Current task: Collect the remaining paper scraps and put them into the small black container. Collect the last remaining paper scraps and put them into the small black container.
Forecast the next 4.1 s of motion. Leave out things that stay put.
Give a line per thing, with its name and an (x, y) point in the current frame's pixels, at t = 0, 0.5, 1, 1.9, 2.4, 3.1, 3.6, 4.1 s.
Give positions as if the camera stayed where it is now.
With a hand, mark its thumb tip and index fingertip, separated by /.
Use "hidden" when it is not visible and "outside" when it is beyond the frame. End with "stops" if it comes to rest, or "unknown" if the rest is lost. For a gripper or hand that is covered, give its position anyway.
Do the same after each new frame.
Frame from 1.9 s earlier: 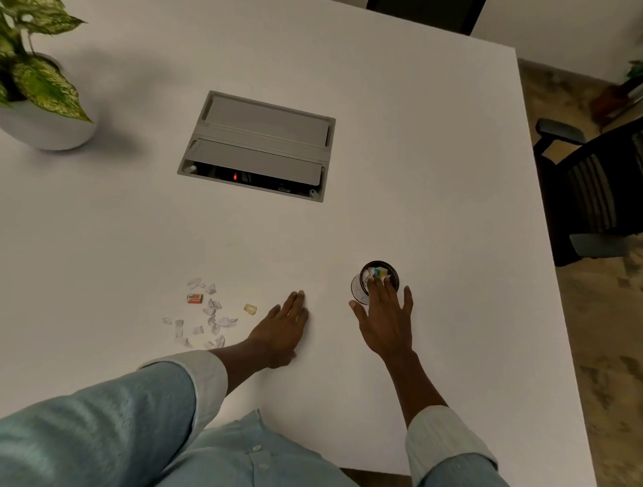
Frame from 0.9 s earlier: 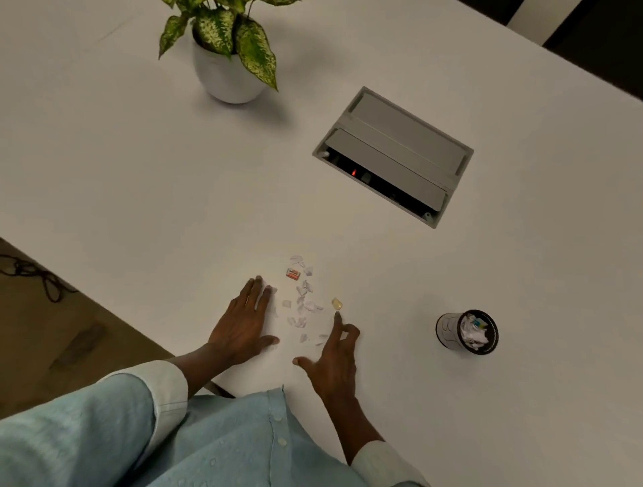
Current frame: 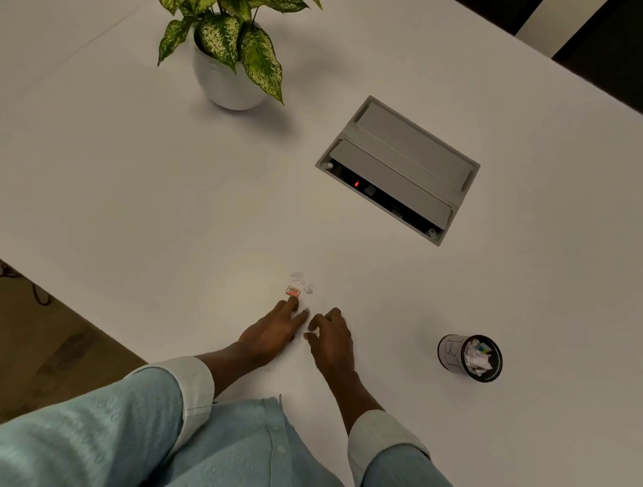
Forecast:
bunch of white paper scraps: (304, 323) (357, 335) (417, 348) (486, 364) (483, 350) (479, 359) stops
left hand: (310, 333)/(310, 325) (291, 326)/(294, 329) (416, 345)/(415, 345) (478, 364)/(492, 359) (368, 378)/(392, 335) (325, 384)/(354, 341) (309, 387)/(344, 343) (308, 384)/(345, 342)
right hand: (309, 333)/(312, 328) (335, 345)/(340, 349) (431, 362)/(437, 364) (504, 372)/(502, 362) (464, 369)/(479, 353) (427, 376)/(427, 356) (425, 384)/(417, 373) (435, 370)/(431, 364)

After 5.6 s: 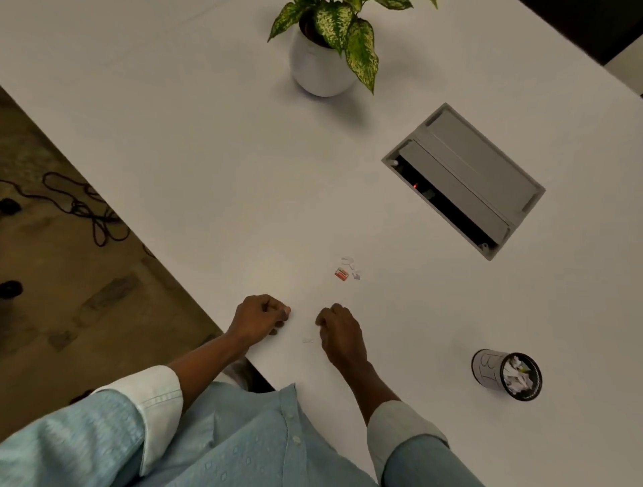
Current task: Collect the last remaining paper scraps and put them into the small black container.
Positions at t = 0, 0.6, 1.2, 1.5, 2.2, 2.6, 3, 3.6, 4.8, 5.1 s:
orange paper scrap: (342, 274) (342, 274) (339, 275) (338, 279) (336, 317) (369, 337) (402, 356) (453, 387) hidden hidden
left hand: (288, 311)/(284, 313) (284, 285)/(292, 312) (284, 294)/(287, 306) (284, 278)/(294, 300) (342, 297)/(353, 309) (435, 327)/(434, 349) (476, 376)/(462, 384) (444, 353)/(432, 353) (358, 382)/(371, 319) (358, 380)/(371, 319)
right hand: (331, 326)/(322, 323) (293, 314)/(292, 310) (340, 273)/(343, 256) (344, 279)/(342, 277) (345, 312)/(349, 305) (432, 348)/(410, 337) (447, 355)/(421, 331) (464, 370)/(451, 363) (495, 380)/(517, 369) (506, 376)/(524, 370)

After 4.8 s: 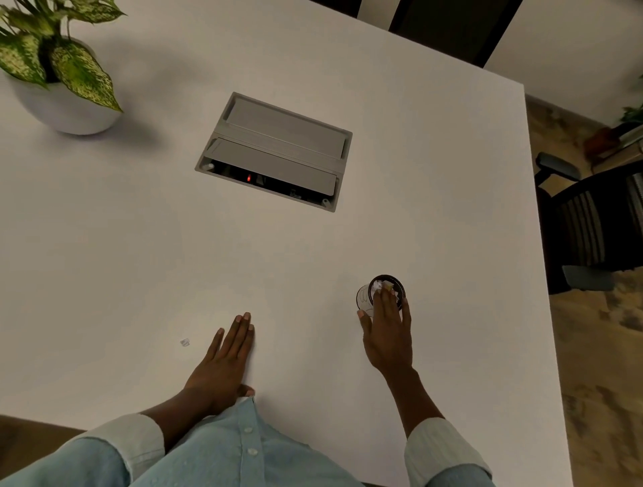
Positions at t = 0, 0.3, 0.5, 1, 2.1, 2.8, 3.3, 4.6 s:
tiny white paper scrap: (185, 342) (185, 342) (185, 342) (185, 342) hidden (332, 326) (392, 291) hidden
left hand: (261, 386)/(245, 323) (261, 384)/(245, 323) (259, 386)/(246, 323) (248, 387)/(242, 330) (209, 423)/(216, 362) (254, 396)/(248, 337) (279, 389)/(280, 323) (254, 342)/(255, 307)
right hand: (366, 310)/(380, 291) (367, 304)/(383, 289) (356, 309)/(381, 294) (358, 306)/(363, 291) (188, 341)/(181, 343) (328, 330)/(322, 324) (400, 297)/(396, 290) (360, 299)/(383, 274)

